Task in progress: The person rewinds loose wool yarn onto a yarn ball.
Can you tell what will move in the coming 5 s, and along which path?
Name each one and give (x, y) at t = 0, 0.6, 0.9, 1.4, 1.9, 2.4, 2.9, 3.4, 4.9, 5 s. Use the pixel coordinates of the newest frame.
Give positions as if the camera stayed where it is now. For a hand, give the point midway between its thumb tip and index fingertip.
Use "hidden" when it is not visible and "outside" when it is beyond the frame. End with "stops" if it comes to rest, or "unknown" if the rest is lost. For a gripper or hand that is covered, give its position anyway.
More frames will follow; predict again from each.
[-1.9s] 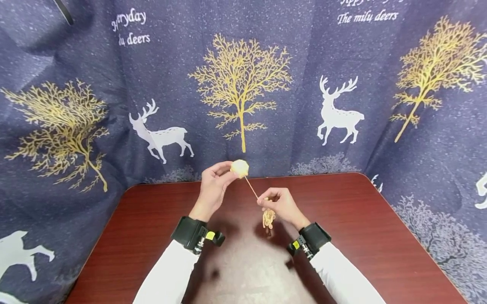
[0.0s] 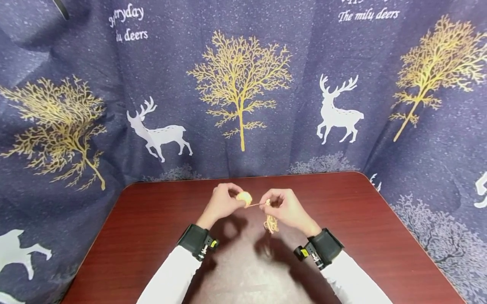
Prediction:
yellow yarn ball: (244, 199) (256, 214) (250, 190) (247, 186) (256, 210) (245, 177) (251, 208) (253, 195) (217, 178) (222, 179)
tangle of loose yellow yarn: (271, 223) (269, 195) (266, 212) (270, 223) (276, 193) (263, 214) (276, 214) (269, 205) (313, 232) (312, 233)
left hand: (243, 199) (253, 213) (246, 190) (245, 187) (253, 208) (243, 179) (249, 208) (250, 196) (211, 176) (217, 177)
right hand: (260, 207) (258, 179) (255, 196) (260, 205) (261, 176) (252, 199) (260, 194) (254, 188) (312, 221) (304, 219)

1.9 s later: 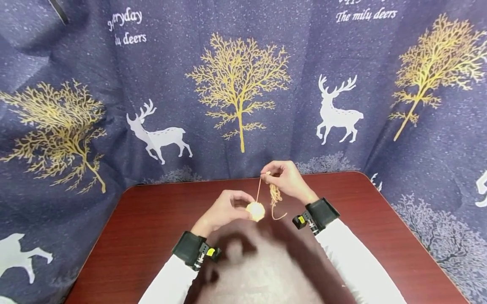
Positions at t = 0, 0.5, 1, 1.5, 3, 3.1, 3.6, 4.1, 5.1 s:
yellow yarn ball: (256, 211) (245, 178) (251, 210) (253, 196) (216, 179) (221, 181) (236, 187) stops
tangle of loose yellow yarn: (275, 194) (263, 215) (276, 215) (269, 206) (313, 233) (312, 233) (306, 222) stops
left hand: (253, 210) (242, 180) (249, 209) (249, 197) (211, 178) (217, 178) (234, 185) (235, 186) (238, 185)
right hand: (261, 177) (252, 201) (260, 195) (254, 189) (312, 221) (304, 220) (250, 204) (248, 199) (249, 205)

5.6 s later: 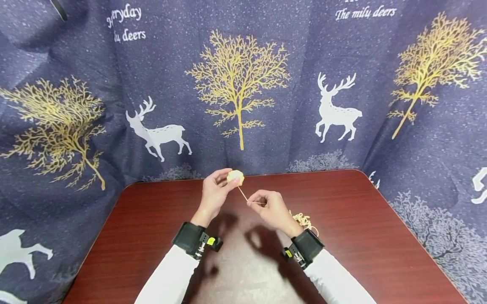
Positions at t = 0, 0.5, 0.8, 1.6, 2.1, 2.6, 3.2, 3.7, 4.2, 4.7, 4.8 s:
yellow yarn ball: (236, 178) (238, 183) (242, 194) (253, 208) (239, 173) (245, 194) (247, 193) (230, 172) (252, 223) (243, 175) (239, 169)
tangle of loose yellow yarn: (303, 222) (303, 222) (287, 228) (282, 216) (281, 224) (279, 213) (274, 206) (275, 218) (286, 210) (279, 214) (279, 215)
left hand: (235, 177) (238, 182) (245, 193) (251, 208) (237, 175) (244, 198) (245, 196) (230, 174) (249, 224) (240, 178) (236, 172)
right hand: (248, 204) (249, 202) (252, 198) (259, 185) (256, 198) (260, 188) (266, 180) (265, 204) (283, 172) (270, 194) (267, 200)

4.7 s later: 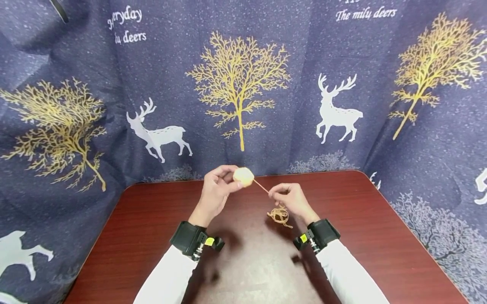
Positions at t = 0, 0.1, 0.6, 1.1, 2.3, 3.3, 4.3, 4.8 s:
yellow yarn ball: (243, 177) (239, 170) (241, 196) (259, 220) (249, 231) (234, 179) (242, 178) (239, 195)
tangle of loose yellow yarn: (279, 215) (279, 217) (287, 235) (284, 215) (288, 206) (281, 225) (282, 218) (285, 222)
left hand: (240, 179) (236, 173) (241, 199) (257, 220) (248, 232) (234, 181) (238, 181) (242, 196)
right hand: (270, 195) (267, 201) (273, 193) (273, 184) (279, 182) (267, 210) (268, 201) (277, 204)

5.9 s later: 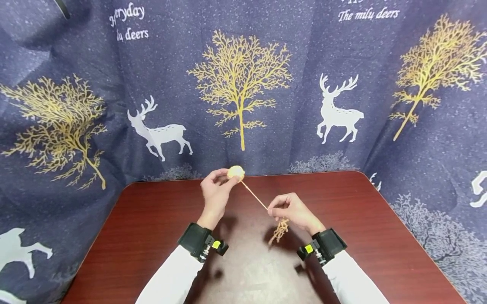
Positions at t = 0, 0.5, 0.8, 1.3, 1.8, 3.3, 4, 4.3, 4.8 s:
yellow yarn ball: (236, 174) (242, 211) (254, 225) (240, 175) (243, 193) (243, 178) (239, 181) (241, 187) (243, 193)
tangle of loose yellow yarn: (281, 229) (291, 207) (290, 205) (279, 225) (279, 217) (280, 218) (283, 221) (281, 219) (283, 215)
left hand: (235, 175) (243, 214) (253, 225) (236, 177) (244, 194) (241, 177) (239, 180) (242, 186) (244, 194)
right hand: (269, 213) (284, 189) (280, 186) (269, 215) (269, 205) stops

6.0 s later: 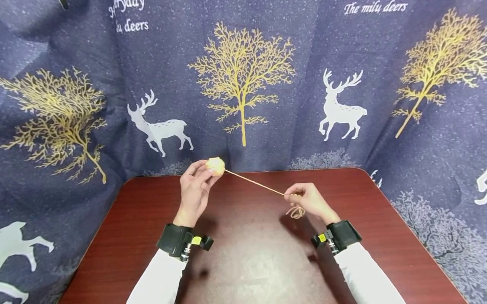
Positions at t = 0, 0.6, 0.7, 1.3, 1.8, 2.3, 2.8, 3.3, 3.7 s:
yellow yarn ball: (216, 166) (221, 171) (230, 174) (244, 180) (244, 182) (260, 209) (257, 197) (248, 183) (248, 181)
tangle of loose yellow yarn: (297, 211) (334, 218) (323, 217) (323, 217) (316, 218) (296, 224) (289, 221) (287, 224) (282, 213)
left hand: (210, 166) (215, 171) (225, 174) (240, 180) (244, 183) (259, 209) (254, 196) (245, 181) (244, 178)
right hand: (285, 198) (316, 207) (305, 206) (253, 194) (258, 202) (263, 195) (261, 195) stops

